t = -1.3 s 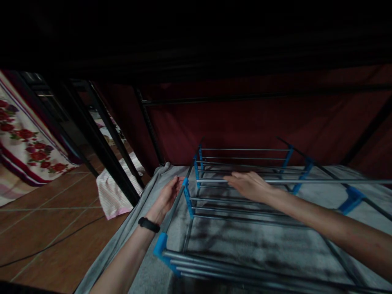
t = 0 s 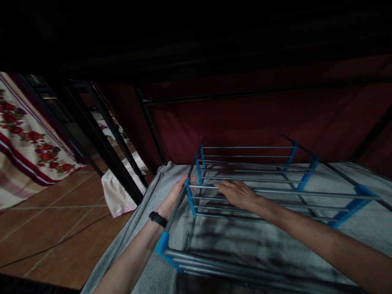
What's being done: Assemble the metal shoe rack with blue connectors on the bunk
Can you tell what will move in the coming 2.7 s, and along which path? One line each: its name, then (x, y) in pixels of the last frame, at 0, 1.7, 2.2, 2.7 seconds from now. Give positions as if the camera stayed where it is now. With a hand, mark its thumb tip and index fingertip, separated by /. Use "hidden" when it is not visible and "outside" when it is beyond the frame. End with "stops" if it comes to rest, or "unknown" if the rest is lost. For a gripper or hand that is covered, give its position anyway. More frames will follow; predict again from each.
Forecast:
metal shoe rack with blue connectors: (254, 206) (269, 190) (269, 190) (256, 188)
gray metal rod: (260, 190) (267, 181) (261, 184) (256, 186)
left hand: (189, 175)/(195, 178) (287, 186)/(283, 185) unknown

